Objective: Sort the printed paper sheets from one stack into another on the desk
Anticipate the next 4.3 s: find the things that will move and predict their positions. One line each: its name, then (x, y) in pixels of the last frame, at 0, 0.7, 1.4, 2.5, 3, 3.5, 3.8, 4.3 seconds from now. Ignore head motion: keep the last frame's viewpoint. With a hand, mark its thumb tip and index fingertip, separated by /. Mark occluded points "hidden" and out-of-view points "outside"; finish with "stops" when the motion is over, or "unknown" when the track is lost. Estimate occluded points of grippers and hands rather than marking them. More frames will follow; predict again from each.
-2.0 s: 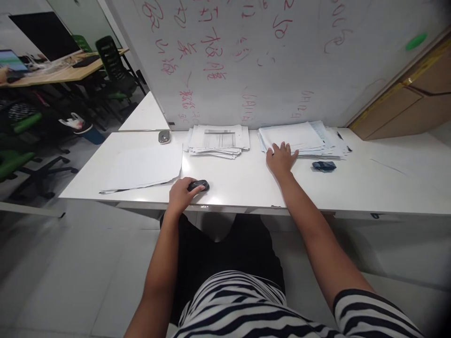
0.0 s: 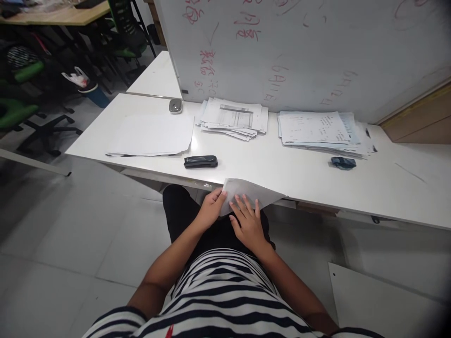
white sheets with faint print: (250, 194) (253, 200) (256, 170) (238, 192) stops
left hand: (227, 190)/(232, 190) (227, 186)/(231, 187) (236, 172)/(237, 173) (205, 166)/(204, 157) (206, 168)/(204, 158) (205, 167)/(205, 159) (207, 169)/(205, 157) (219, 138)/(218, 143)
right hand: (233, 217)/(227, 202) (270, 205)/(270, 200) (271, 183)/(267, 178) (254, 195)/(254, 191) (252, 194)/(254, 191) (253, 195)/(254, 189) (253, 194)/(253, 189) (256, 192)/(253, 188)

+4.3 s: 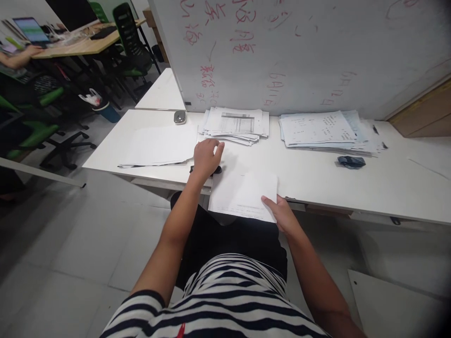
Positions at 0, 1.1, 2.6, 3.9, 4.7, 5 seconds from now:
white sheets with faint print: (244, 196) (256, 202) (237, 126) (236, 122) stops
white sheets with handwritten notes: (317, 128) (317, 128) (317, 128) (325, 124) (292, 110) (262, 174)
left hand: (222, 145)/(222, 150) (211, 163)/(210, 168) (207, 162)/(206, 169) (207, 160)/(206, 168) (211, 164)/(203, 155) (250, 186)/(255, 175)
right hand: (262, 196)/(259, 192) (277, 203)/(275, 200) (255, 133)/(256, 121) (293, 133)/(302, 127) (288, 133)/(294, 118) (233, 209)/(242, 186)

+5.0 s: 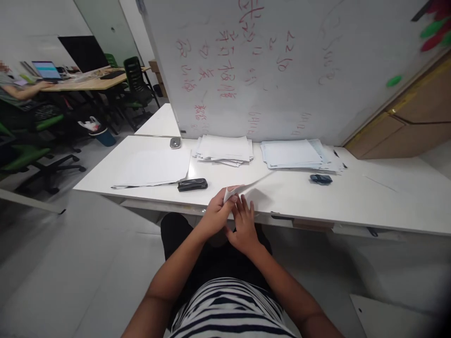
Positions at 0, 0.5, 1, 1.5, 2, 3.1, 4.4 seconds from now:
white sheets with handwritten notes: (245, 188) (252, 195) (240, 201) (248, 190) (246, 193) (240, 212) (227, 205)
left hand: (236, 199)/(241, 190) (227, 193)/(224, 189) (213, 197)/(200, 186) (226, 191)/(219, 180) (218, 193)/(213, 186) (193, 187)/(196, 181) (203, 188)/(199, 183)
right hand: (225, 224)/(231, 201) (273, 204)/(272, 199) (273, 205)/(270, 197) (262, 199)/(262, 193) (258, 205)/(255, 203) (264, 216)/(263, 211) (249, 207)/(248, 203)

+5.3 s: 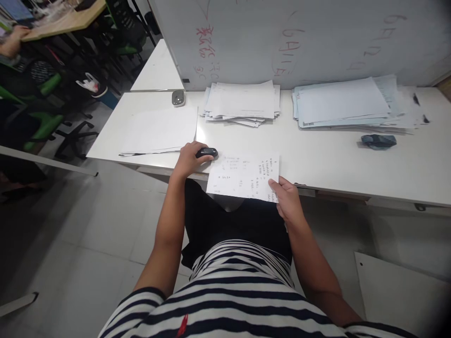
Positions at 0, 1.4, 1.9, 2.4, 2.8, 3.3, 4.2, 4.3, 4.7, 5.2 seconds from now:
white sheets with handwritten notes: (244, 177) (244, 177) (246, 177) (245, 179) (268, 176) (262, 145) (240, 98) stops
left hand: (212, 157)/(210, 151) (211, 158)/(211, 151) (214, 159)/(212, 151) (213, 154)/(207, 149) (213, 153)/(207, 148) (213, 150)/(206, 146) (213, 149)/(205, 144) stops
right hand: (270, 179)/(267, 173) (269, 180)/(266, 175) (270, 180)/(267, 174) (272, 181)/(269, 176) (296, 182)/(294, 175) (295, 143)/(292, 143) (302, 117)/(322, 104) (302, 116)/(320, 104) (313, 116)/(315, 109) (316, 109)/(319, 100)

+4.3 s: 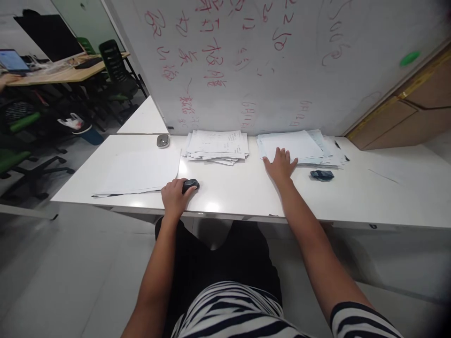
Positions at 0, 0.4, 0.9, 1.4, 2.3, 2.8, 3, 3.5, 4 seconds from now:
white sheets with blank back and printed table: (290, 146) (293, 146) (288, 148) (237, 204) (232, 194) (239, 212) (242, 212) (232, 203) (241, 212)
left hand: (194, 186)/(188, 181) (194, 186)/(188, 181) (194, 186)/(187, 179) (207, 221)/(207, 200) (212, 204)/(211, 199) (244, 236)/(237, 206) (218, 214)/(223, 209) (214, 207)/(215, 202) (188, 188)/(185, 178)
right hand: (267, 157)/(278, 149) (274, 158)/(275, 152) (275, 154)/(276, 147) (277, 202)/(296, 186) (250, 207)/(248, 202) (229, 252)/(232, 229) (243, 231)/(269, 217) (251, 218)/(250, 211) (259, 218)/(259, 213)

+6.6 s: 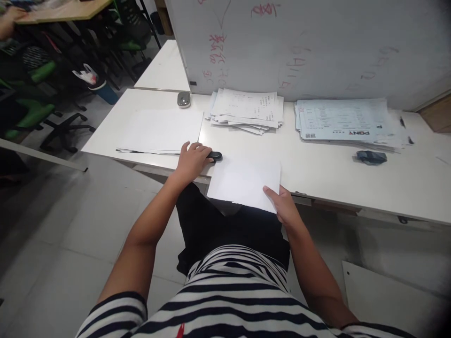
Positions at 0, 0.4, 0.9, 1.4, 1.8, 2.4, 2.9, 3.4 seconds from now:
white sheets with blank back and printed table: (245, 182) (246, 183) (270, 176) (255, 132) (246, 104) stops
pale blue printed sheet with logo: (344, 120) (344, 120) (344, 120) (344, 120) (344, 120) (353, 115) (315, 111) (296, 117)
right hand: (264, 187)/(263, 184) (266, 187)/(264, 183) (294, 178)/(291, 176) unknown

